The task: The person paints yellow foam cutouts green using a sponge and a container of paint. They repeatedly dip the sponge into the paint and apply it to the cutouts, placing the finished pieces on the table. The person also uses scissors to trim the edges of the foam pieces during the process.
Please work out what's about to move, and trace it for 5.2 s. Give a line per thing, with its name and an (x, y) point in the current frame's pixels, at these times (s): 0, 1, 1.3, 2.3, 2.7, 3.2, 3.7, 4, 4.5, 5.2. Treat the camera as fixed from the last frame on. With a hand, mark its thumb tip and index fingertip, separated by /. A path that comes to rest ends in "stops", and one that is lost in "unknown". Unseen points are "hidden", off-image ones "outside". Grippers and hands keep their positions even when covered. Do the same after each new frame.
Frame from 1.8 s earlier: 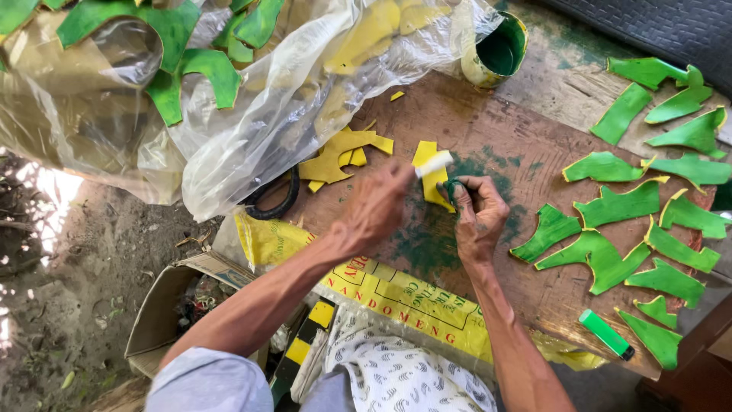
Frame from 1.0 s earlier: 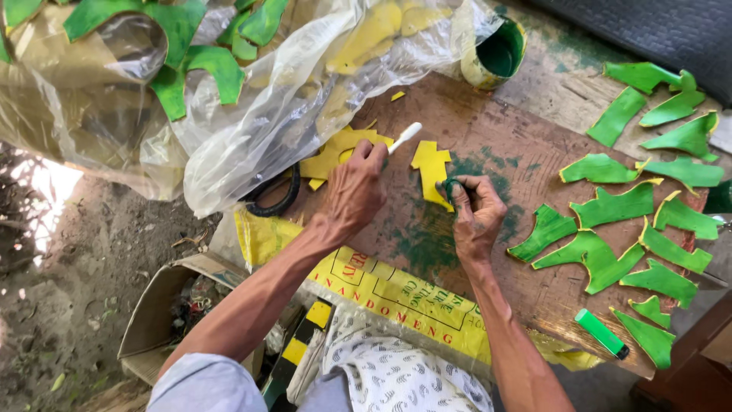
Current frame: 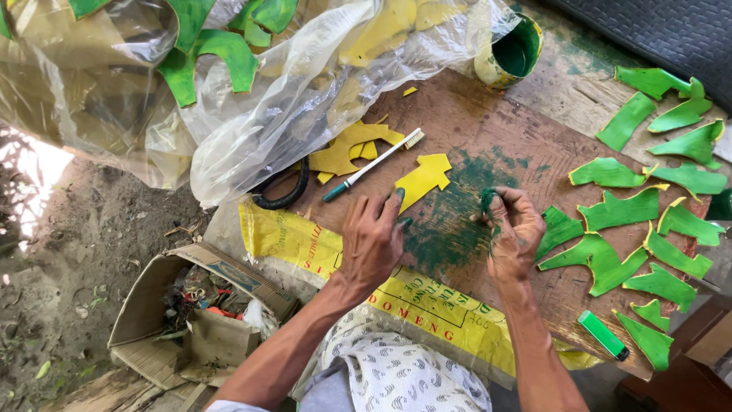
small arrow-shaped foam cutout: (422, 181) (437, 199) (439, 191) (440, 188) (442, 188) (439, 190) stops
small green paint-soaked sponge: (489, 201) (542, 74) (517, 55) (515, 54) (516, 48) (450, 212) (443, 227) (446, 222) (440, 222) (449, 183)
left hand: (400, 223)/(399, 192) (412, 244)/(408, 229) (416, 235)/(410, 225) (415, 234)/(410, 220) (418, 234)/(411, 224) (417, 235)/(410, 222) (408, 239)/(399, 212) (408, 240)/(398, 215) (421, 231)/(404, 207) (424, 235)/(410, 213)
right hand: (494, 197)/(494, 192) (538, 81)/(546, 70) (518, 59)/(523, 54) (513, 63)/(518, 58) (514, 57)/(518, 50) (447, 211)/(450, 200) (438, 225)/(441, 214) (439, 217)/(442, 207) (431, 219)/(435, 209) (441, 182)/(450, 177)

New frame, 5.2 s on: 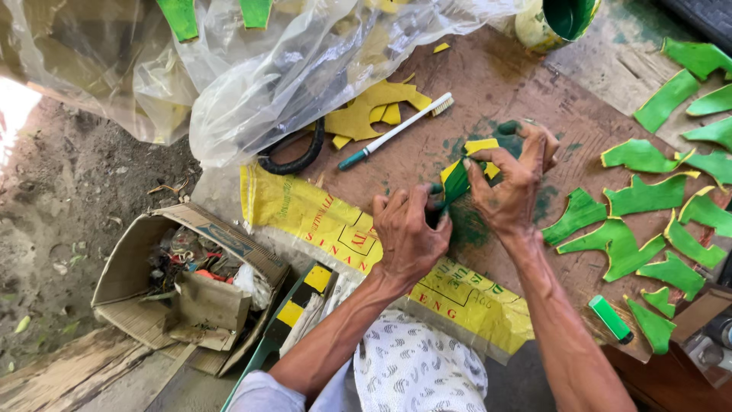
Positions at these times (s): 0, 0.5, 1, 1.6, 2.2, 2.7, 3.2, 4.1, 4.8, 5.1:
small green paint-soaked sponge: (475, 164) (505, 163) (514, 180) (499, 184) (471, 199) (499, 170) (499, 156) (493, 166) (475, 179) (467, 190)
left hand: (445, 218)/(435, 194) (445, 216)/(439, 198) (445, 220)/(440, 199) (444, 220)/(439, 193) (445, 225)/(440, 189) (443, 226)/(437, 194) (444, 226)/(438, 192) (443, 226)/(438, 190) (442, 223)/(427, 176) (439, 222)/(428, 188)
right hand: (466, 162)/(476, 157) (491, 155)/(501, 155) (498, 166)/(508, 172) (488, 179)/(499, 176) (461, 197)/(470, 193) (484, 160)/(499, 162) (483, 146)/(497, 145) (481, 153)/(492, 156) (459, 172)/(469, 168) (452, 185)/(463, 181)

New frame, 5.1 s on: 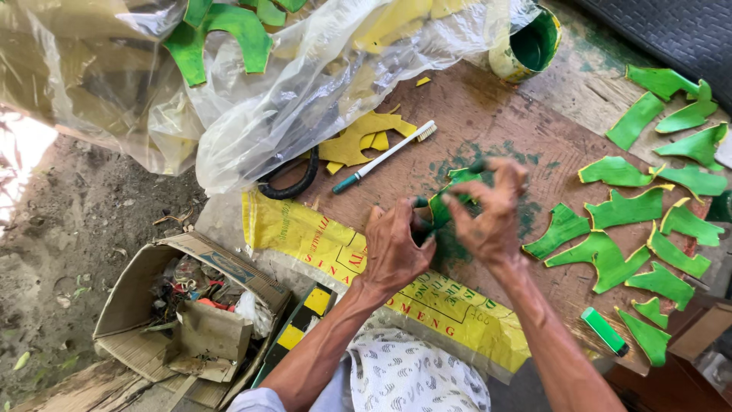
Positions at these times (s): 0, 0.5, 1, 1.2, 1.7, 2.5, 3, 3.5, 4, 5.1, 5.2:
small green paint-soaked sponge: (457, 201) (472, 217) (458, 228) (452, 232) (454, 220) (457, 211) (444, 205) (488, 196) (454, 196) (487, 204) (464, 224)
left hand: (433, 233)/(420, 201) (429, 233)/(422, 215) (414, 230)/(415, 200) (411, 227)/(412, 197) (417, 230)/(415, 200) (434, 232)/(426, 210) (435, 231)/(427, 216) (436, 232)/(426, 196) (444, 225)/(426, 191) (440, 227)/(425, 192) (439, 232)/(425, 197)
right hand: (443, 198)/(453, 194) (454, 212)/(464, 208) (445, 227)/(450, 215) (443, 234)/(447, 222) (442, 217)/(448, 206) (442, 205)/(451, 204) (429, 203)/(438, 201) (471, 191)/(483, 189) (443, 197)/(454, 195) (472, 198)/(485, 191) (449, 219)/(459, 214)

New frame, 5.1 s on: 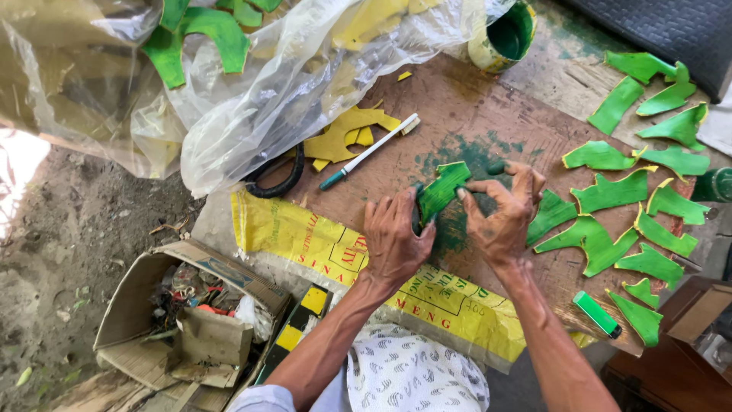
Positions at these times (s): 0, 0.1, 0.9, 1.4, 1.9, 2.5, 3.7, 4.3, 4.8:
small arrow-shaped foam cutout: (441, 190) (440, 199) (441, 205) (461, 203) (421, 182) (434, 186) (445, 203) stops
small green paint-soaked sponge: (475, 199) (453, 220) (478, 175) (493, 223) (487, 222) (436, 217) (455, 222) (452, 210) (508, 156)
left hand: (430, 224)/(413, 190) (429, 230)/(413, 195) (426, 239)/(412, 204) (430, 191)/(455, 161) (363, 211)/(385, 176) (402, 200)/(415, 169) (409, 204)/(426, 166) (411, 206)/(421, 157) (404, 198)/(420, 160)
right hand: (460, 195)/(472, 187) (438, 216)/(448, 210) (464, 166)/(474, 167) (484, 221)/(489, 213) (480, 221)/(486, 216) (422, 215)/(431, 209) (440, 216)/(447, 218) (437, 203)/(448, 205) (508, 157)/(520, 156)

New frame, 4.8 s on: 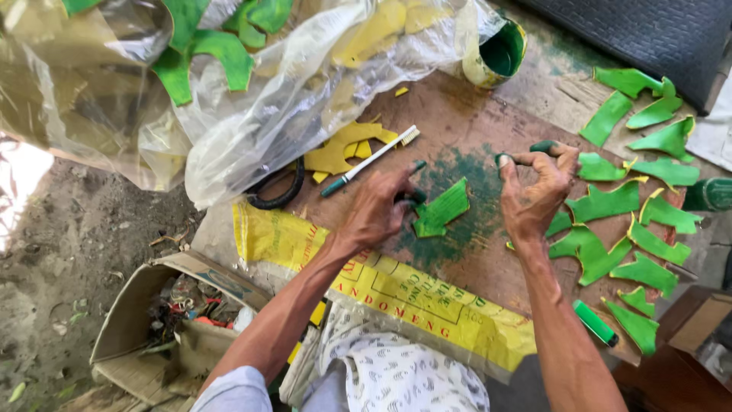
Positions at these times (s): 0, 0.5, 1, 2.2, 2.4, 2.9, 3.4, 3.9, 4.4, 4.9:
small arrow-shaped foam cutout: (441, 208) (445, 205) (441, 206) (447, 196) (448, 194) (445, 197) (446, 203) (439, 209) (529, 257) (578, 286)
small green paint-soaked sponge: (503, 161) (468, 182) (482, 231) (493, 196) (447, 229) (482, 201) (484, 189) (481, 242) (609, 263) (584, 297)
left hand: (404, 203)/(418, 166) (429, 237)/(418, 188) (423, 167)/(431, 130) (421, 239)/(414, 191) (421, 240)/(419, 193) (422, 246)/(420, 194) (421, 249)/(419, 195) (425, 244)/(415, 198) (482, 286)/(499, 242) (498, 286)/(513, 259)
right hand: (503, 162)/(515, 161) (462, 185)/(468, 177) (481, 230)/(484, 223) (492, 204)/(498, 195) (440, 227)/(444, 220) (470, 194)/(475, 193) (474, 177)/(478, 180) (477, 242)/(486, 238) (609, 263)/(617, 266) (583, 295)/(589, 297)

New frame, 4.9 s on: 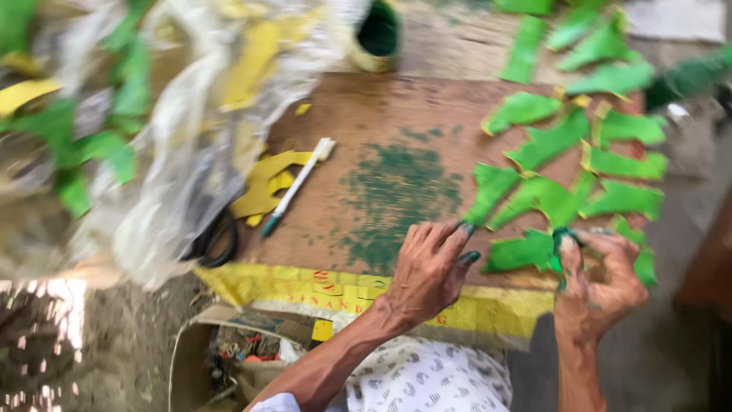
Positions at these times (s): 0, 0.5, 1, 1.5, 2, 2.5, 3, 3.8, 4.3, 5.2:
small green paint-soaked sponge: (564, 240) (445, 225) (445, 219) (449, 212) (437, 217) (427, 254) (419, 219) (440, 225) (439, 216) (433, 192)
U-shaped yellow foam cutout: (263, 181) (330, 156) (255, 166) (374, 227) (388, 208) (347, 200) (388, 218) (384, 200) (380, 208) (392, 209)
left hand: (465, 263)/(466, 232) (320, 164)/(314, 129) (255, 157)/(224, 125) (368, 246)/(352, 224) (388, 227)/(380, 190) (349, 215)/(331, 181) (382, 225)/(379, 191) (393, 216)/(360, 179) (399, 218)/(368, 185) (397, 220)/(392, 202)
right hand: (562, 239)/(571, 238) (444, 225)/(450, 215) (445, 217)/(450, 207) (453, 210)/(455, 203) (437, 214)/(438, 208) (434, 258)/(433, 252) (423, 219)/(420, 211) (447, 226)/(447, 214) (445, 214)/(441, 204) (443, 189)/(437, 181)

